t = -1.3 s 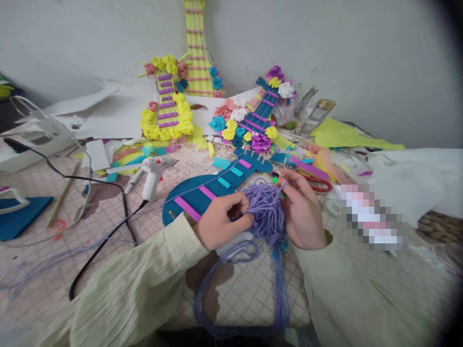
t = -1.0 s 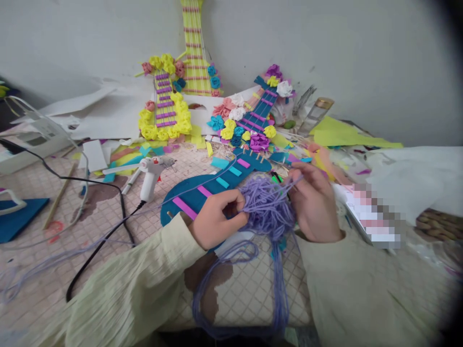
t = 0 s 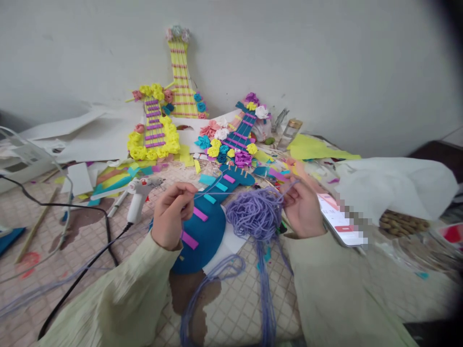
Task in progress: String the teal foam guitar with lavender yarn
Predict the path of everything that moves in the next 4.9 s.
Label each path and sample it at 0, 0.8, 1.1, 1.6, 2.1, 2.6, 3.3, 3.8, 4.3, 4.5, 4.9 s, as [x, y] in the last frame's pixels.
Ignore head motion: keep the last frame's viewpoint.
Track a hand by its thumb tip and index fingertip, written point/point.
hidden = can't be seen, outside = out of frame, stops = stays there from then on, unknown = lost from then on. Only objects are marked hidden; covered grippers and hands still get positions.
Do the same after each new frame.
tangled lavender yarn bundle: [255, 213] [256, 215] [254, 218] [252, 232] [253, 232] [251, 234] [247, 235] [245, 236] stops
left hand: [195, 194]/[195, 192] [175, 188]/[173, 188] [199, 198]/[201, 199] [255, 226]/[252, 219] [249, 235]/[247, 231] [247, 234]/[250, 232] [243, 226]/[233, 218] [243, 227]/[240, 219] [238, 222]/[238, 223] stops
right hand: [290, 177]/[288, 179] [282, 188]/[274, 192] [284, 189]/[269, 195] [278, 193]/[259, 210] [280, 183]/[266, 200] [269, 194]/[264, 196] [244, 224]/[239, 219] [244, 223]/[242, 225] stops

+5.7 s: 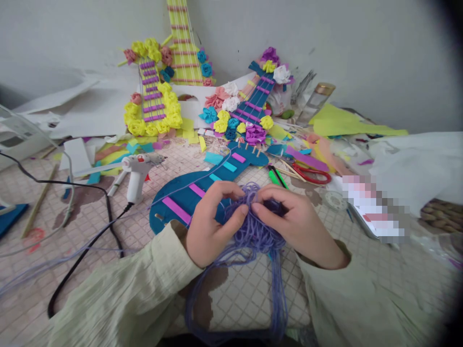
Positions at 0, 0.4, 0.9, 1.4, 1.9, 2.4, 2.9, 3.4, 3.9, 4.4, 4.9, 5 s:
tangled lavender yarn bundle: [255, 224] [251, 224] [252, 224] [251, 225] [249, 224] [251, 226] [252, 226] [266, 218] [267, 221] [265, 224] [261, 223] [265, 220]
green utility knife: [277, 178] [277, 178] [277, 178] [277, 178] [277, 178] [277, 178] [277, 178] [283, 187] [306, 188] [332, 256] [348, 336] [332, 342]
left hand: [245, 208]/[247, 197] [243, 208]/[242, 195] [245, 208]/[241, 194] [250, 209]/[247, 205] [248, 207]/[245, 209] [251, 210]/[247, 214] [253, 211]/[245, 215] [251, 204]/[244, 208] [251, 203]/[244, 208] [251, 205]/[243, 210] [251, 207]/[246, 208] [252, 208]/[247, 209]
right hand: [255, 205]/[257, 210] [252, 205]/[253, 209] [256, 201]/[260, 206] [254, 203]/[256, 207] [254, 205]/[256, 209] [257, 205]/[259, 211] [254, 208]/[255, 213] [278, 184]/[286, 177] [300, 178]/[296, 168] [339, 260]/[315, 208] [349, 291]/[294, 256] [324, 307]/[277, 258]

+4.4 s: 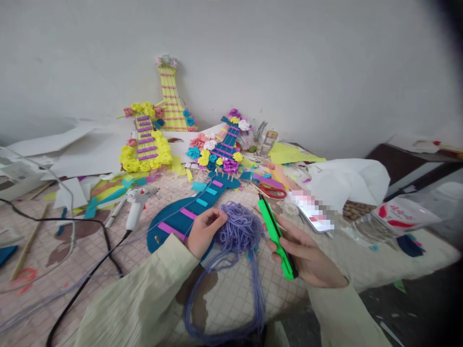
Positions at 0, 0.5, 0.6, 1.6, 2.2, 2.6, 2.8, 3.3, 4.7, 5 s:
green utility knife: [276, 238] [285, 279] [277, 284] [276, 276] [273, 261] [275, 257] [274, 255] [288, 240] [271, 204] [261, 203]
left hand: [229, 216]/[225, 221] [229, 217]/[227, 219] [230, 218]/[228, 220] [231, 220]/[230, 222] [231, 219]/[232, 219] [231, 218]/[231, 224] [230, 218]/[230, 225] [230, 218]/[230, 223] [228, 217]/[231, 217] [211, 213]/[222, 208]
right hand: [280, 239]/[268, 212] [284, 254]/[260, 247] [272, 265]/[251, 252] [264, 266]/[251, 247] [270, 257]/[265, 262] [276, 255]/[261, 253] [284, 261]/[263, 252] [287, 231]/[267, 228] [272, 209]/[264, 191] [259, 201]/[255, 192]

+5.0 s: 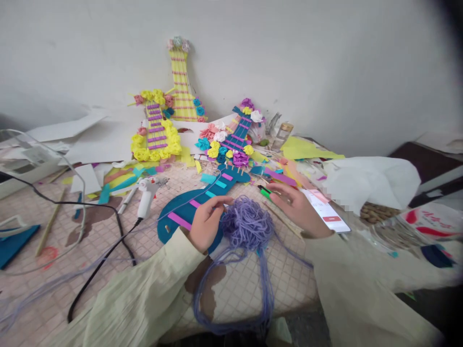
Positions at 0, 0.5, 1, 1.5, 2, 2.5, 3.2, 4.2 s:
tangled lavender yarn bundle: [247, 224] [246, 223] [253, 222] [256, 211] [259, 221] [260, 226] [244, 226] [242, 219]
left hand: [222, 206]/[233, 201] [219, 211]/[215, 223] [224, 203]/[223, 211] [166, 169]/[166, 178] [156, 167]/[158, 178] [146, 221]/[149, 235] [198, 242]/[203, 228] [223, 210]/[227, 217]
right hand: [272, 196]/[267, 187] [258, 234]/[251, 208] [271, 225]/[261, 201] [277, 208]/[265, 183] [275, 224]/[266, 196] [254, 227]/[254, 227] [229, 198]/[228, 201] [230, 213]/[228, 212]

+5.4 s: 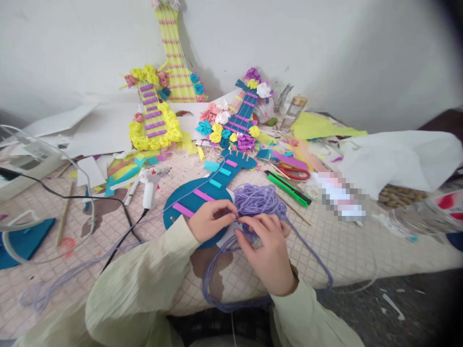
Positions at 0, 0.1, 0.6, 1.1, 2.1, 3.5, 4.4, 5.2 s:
tangled lavender yarn bundle: [259, 205] [259, 205] [259, 204] [258, 205] [261, 190] [257, 191] [250, 183] [268, 178]
left hand: [238, 217]/[237, 219] [240, 217]/[237, 219] [237, 209]/[241, 218] [238, 210]/[238, 219] [237, 207]/[234, 216] [257, 216]/[255, 206] [236, 186]/[234, 196] unknown
right hand: [239, 230]/[237, 223] [236, 228]/[236, 223] [233, 230]/[233, 219] [258, 227]/[252, 222] [265, 196]/[263, 174] [260, 200]/[256, 197] [263, 185]/[255, 182] [286, 168]/[283, 166]

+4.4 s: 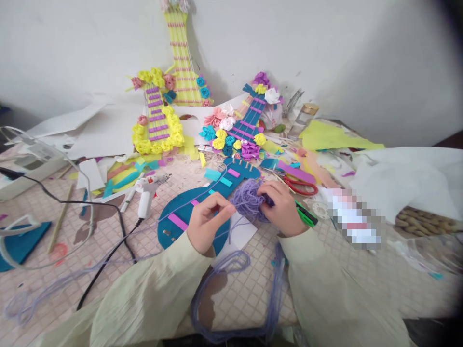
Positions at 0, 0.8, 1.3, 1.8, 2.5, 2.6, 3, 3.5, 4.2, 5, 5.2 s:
tangled lavender yarn bundle: [250, 200] [272, 192] [265, 208] [262, 207] [262, 203] [269, 200] [289, 190] [263, 210] [259, 216] [270, 206] [273, 213]
right hand: [265, 200]/[257, 197] [292, 182]/[288, 180] [276, 206]/[272, 194] [264, 213]/[264, 196] [259, 208]/[258, 192] [266, 203]/[265, 188] [288, 186]/[279, 177] [263, 217]/[258, 188] [258, 224]/[253, 207] [279, 217]/[270, 198] [290, 215]/[277, 195]

